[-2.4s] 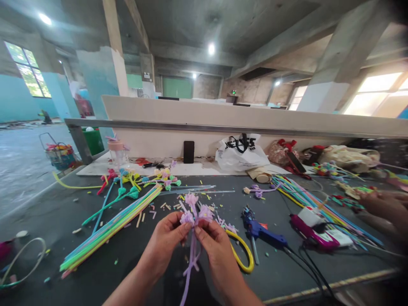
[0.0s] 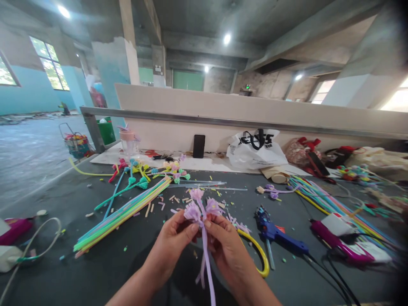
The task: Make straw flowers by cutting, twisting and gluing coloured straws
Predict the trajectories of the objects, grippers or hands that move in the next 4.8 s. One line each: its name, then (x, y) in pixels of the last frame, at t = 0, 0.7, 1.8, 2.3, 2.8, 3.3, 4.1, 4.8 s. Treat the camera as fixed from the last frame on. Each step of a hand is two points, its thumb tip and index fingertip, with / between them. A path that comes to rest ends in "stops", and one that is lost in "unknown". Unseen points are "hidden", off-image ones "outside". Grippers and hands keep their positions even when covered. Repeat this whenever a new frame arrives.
purple straw flower bunch: (202, 223) (196, 226) (195, 226) (192, 227) (193, 226) (193, 227) (189, 223) (196, 229)
left hand: (200, 226)/(202, 217) (196, 226)/(197, 218) (195, 232)/(195, 237) (192, 230)/(188, 231) (193, 228)/(194, 225) (194, 228)/(192, 229) (191, 222)/(184, 224) (197, 231)/(192, 227)
right hand: (206, 221)/(206, 223) (198, 227)/(198, 224) (195, 230)/(198, 218) (191, 228)/(196, 229) (202, 232)/(197, 233) (197, 231)/(201, 232) (202, 227)/(197, 233) (194, 231)/(197, 228)

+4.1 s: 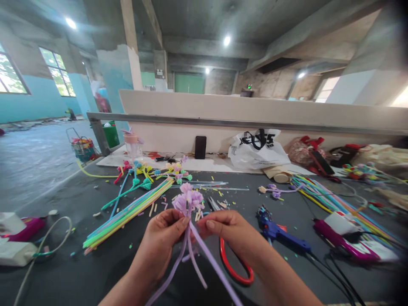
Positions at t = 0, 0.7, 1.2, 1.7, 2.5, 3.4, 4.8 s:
purple straw flower bunch: (189, 221) (197, 226) (202, 225) (200, 224) (196, 221) (209, 189) (198, 197)
left hand: (191, 220)/(185, 222) (198, 228)/(193, 225) (201, 227)/(199, 219) (201, 219)/(202, 217) (196, 217)/(198, 216) (204, 196)/(206, 195) (198, 200)/(199, 200)
right hand: (202, 224)/(197, 230) (195, 228)/(197, 226) (202, 223)/(200, 224) unknown

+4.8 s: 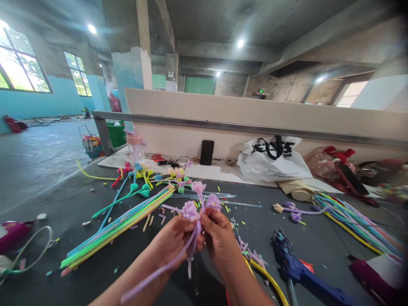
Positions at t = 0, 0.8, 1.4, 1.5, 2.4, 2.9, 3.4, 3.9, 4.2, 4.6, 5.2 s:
left hand: (200, 223)/(201, 222) (190, 209)/(192, 212) (200, 216)/(202, 217) (200, 215)/(200, 217) (193, 211)/(196, 208) (199, 225)/(192, 230) (193, 215)/(192, 221) (195, 220)/(196, 228) (199, 219)/(199, 228) (202, 231)/(199, 231) (189, 217)/(190, 226)
right hand: (201, 214)/(201, 217) (195, 214)/(195, 208) (204, 212)/(206, 211) (204, 212)/(206, 211) (204, 209)/(205, 204) (200, 219)/(198, 212) (198, 212)/(197, 211) (198, 214)/(199, 215) (198, 214)/(199, 211) (202, 220)/(200, 216) (194, 215)/(193, 214)

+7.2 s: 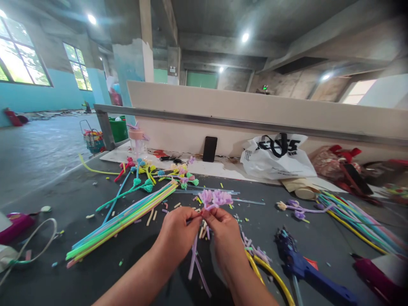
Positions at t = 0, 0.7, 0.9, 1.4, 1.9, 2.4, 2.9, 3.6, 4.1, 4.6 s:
left hand: (201, 216)/(200, 226) (207, 216)/(201, 225) (204, 212)/(200, 222) (208, 223)/(202, 228) (197, 212)/(197, 219) (203, 217)/(201, 225) (204, 214)/(199, 224) (207, 220)/(201, 226) (198, 215)/(199, 223) (208, 219)/(200, 228)

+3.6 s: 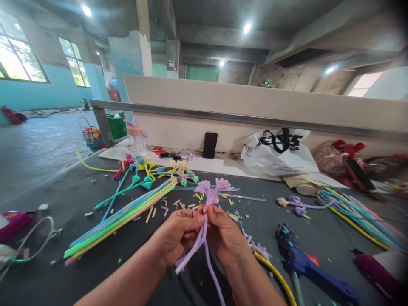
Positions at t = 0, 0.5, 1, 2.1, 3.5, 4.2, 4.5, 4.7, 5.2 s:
left hand: (207, 218)/(201, 224) (197, 212)/(199, 220) (208, 216)/(200, 226) (205, 216)/(200, 225) (208, 215)/(203, 226) (206, 214)/(201, 224) (200, 215)/(199, 223) (205, 217)/(201, 225) (208, 220)/(203, 228)
right hand: (207, 211)/(208, 212) (204, 203)/(201, 210) (203, 209)/(202, 215) (200, 209)/(202, 213) (204, 209)/(203, 210) (205, 206)/(204, 211) (197, 209)/(200, 214) (200, 210)/(202, 216) (208, 213)/(207, 213)

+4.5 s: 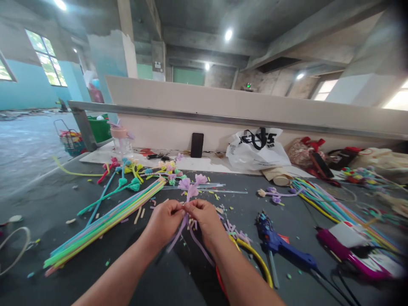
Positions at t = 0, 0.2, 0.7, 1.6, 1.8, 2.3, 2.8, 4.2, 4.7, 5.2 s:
purple straw flower bunch: (187, 207) (189, 208) (192, 210) (187, 210) (188, 210) (190, 209) (195, 211) (195, 210) (188, 208) (194, 211)
left hand: (187, 210)/(186, 217) (191, 211)/(188, 219) (193, 212)/(189, 220) (187, 211)/(185, 221) (188, 212)/(187, 220) (193, 211)/(189, 220) (196, 218)/(193, 224) (196, 218)/(192, 225) (190, 211)/(185, 220) (197, 217)/(193, 222)
right hand: (184, 204)/(187, 209) (186, 205)/(189, 210) (192, 205)/(192, 206) (184, 205)/(186, 211) (185, 207)/(187, 213) (187, 204)/(191, 210) (197, 205)/(191, 206) (197, 206)/(191, 206) (186, 203)/(188, 208) (195, 205)/(194, 208)

